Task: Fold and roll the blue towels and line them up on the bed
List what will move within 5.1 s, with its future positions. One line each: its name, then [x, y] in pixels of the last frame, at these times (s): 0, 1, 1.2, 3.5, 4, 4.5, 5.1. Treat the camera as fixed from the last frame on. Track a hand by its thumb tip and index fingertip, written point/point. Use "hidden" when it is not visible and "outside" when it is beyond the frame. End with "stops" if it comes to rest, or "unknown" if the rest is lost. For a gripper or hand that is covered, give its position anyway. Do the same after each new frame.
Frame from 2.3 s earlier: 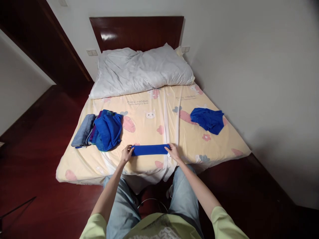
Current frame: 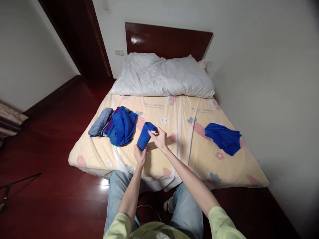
blue towel with white tag: [146, 135] [135, 134] [135, 134] [141, 125] stops
blue towel with white tag: [225, 139] [225, 139] [225, 139] hidden [240, 133] [291, 133] [176, 213]
left hand: [145, 148]/[141, 147] [138, 144]/[136, 143] [138, 144]/[136, 144] unknown
right hand: [149, 131]/[151, 131] [134, 129]/[133, 126] [133, 129]/[133, 126] unknown

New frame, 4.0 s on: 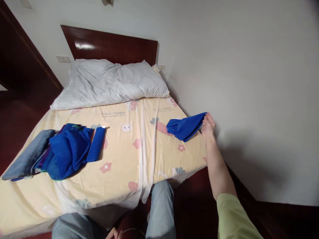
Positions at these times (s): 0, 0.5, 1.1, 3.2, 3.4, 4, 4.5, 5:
blue towel with white tag: [188, 127] [210, 122] outside outside outside [120, 223] [149, 199] [151, 152]
right hand: [205, 117]/[206, 113] [245, 80]/[248, 74] outside outside outside [240, 188]/[231, 182] [252, 175]/[247, 170] [222, 136]/[220, 135]

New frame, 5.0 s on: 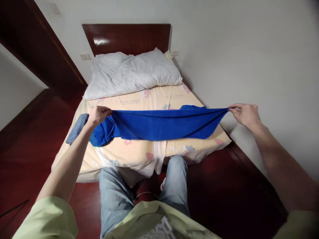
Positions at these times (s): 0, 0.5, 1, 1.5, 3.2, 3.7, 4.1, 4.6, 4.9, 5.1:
blue towel with white tag: [164, 123] [160, 127] [161, 138] [159, 138] [156, 140] [157, 140] [156, 139] [157, 138] stops
left hand: [111, 109]/[111, 111] [118, 145]/[122, 143] [123, 160]/[125, 158] [127, 131]/[129, 126] [119, 166]/[127, 162] [131, 130]/[132, 129] [129, 126]/[129, 126] [147, 131]/[146, 126] [135, 128]/[132, 124] [140, 129]/[137, 124]
right hand: [229, 109]/[228, 109] [205, 135]/[204, 135] [203, 149]/[200, 148] [195, 144]/[194, 139] [189, 122]/[188, 122] [178, 127]/[178, 124] [182, 125]/[182, 121] [171, 129]/[171, 124] [188, 126]/[191, 122] [181, 127]/[184, 123]

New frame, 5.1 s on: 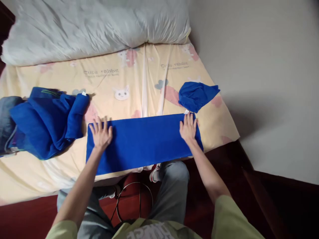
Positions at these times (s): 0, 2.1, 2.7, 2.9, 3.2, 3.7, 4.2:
blue towel with white tag: [145, 142] [147, 149] [146, 141] stops
left hand: [115, 128]/[109, 119] [131, 185]/[135, 181] [143, 121]/[143, 119] [145, 121]/[143, 120] [145, 121]/[144, 121] [146, 117]/[143, 120] [146, 115]/[143, 119]
right hand: [179, 122]/[183, 115] [154, 179]/[154, 173] [150, 174]/[149, 169] [150, 172]/[148, 168] [149, 169]/[147, 166] [149, 166]/[147, 165] [150, 171]/[148, 169]

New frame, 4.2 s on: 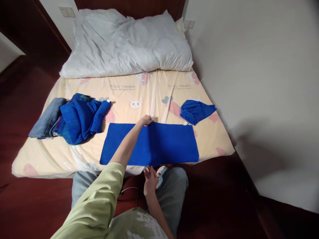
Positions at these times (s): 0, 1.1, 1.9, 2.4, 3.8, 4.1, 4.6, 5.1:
blue towel with white tag: [151, 143] [146, 144] [111, 138] [110, 168] [135, 136] [136, 137] [136, 140] [135, 140]
left hand: [153, 121]/[150, 124] [145, 109]/[142, 115] [16, 93]/[45, 100] [11, 129]/[36, 130] [113, 155]/[115, 155] [113, 156]/[114, 155] [112, 159]/[113, 160] [112, 161]/[112, 162]
right hand: [151, 166]/[150, 165] [164, 168]/[162, 165] [195, 114]/[191, 122] [192, 149]/[190, 146] [153, 154]/[154, 156] [156, 155]/[157, 155] [156, 161]/[157, 162] [155, 160]/[156, 160]

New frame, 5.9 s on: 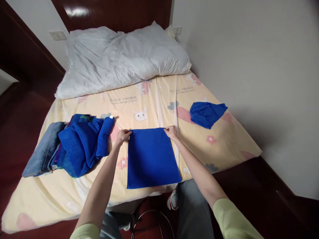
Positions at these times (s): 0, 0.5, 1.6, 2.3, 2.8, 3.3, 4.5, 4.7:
left hand: [132, 132]/[131, 133] [132, 133]/[131, 131] [139, 134]/[136, 127] [144, 151]/[143, 142] [149, 170]/[148, 158] [139, 184]/[139, 170] [127, 183]/[132, 175] [126, 181]/[131, 175]
right hand: [164, 130]/[165, 132] [164, 129]/[165, 128] [156, 131]/[159, 124] [153, 147]/[153, 138] [151, 169]/[148, 157] [169, 174]/[166, 161] [178, 173]/[173, 170] [178, 172]/[174, 169]

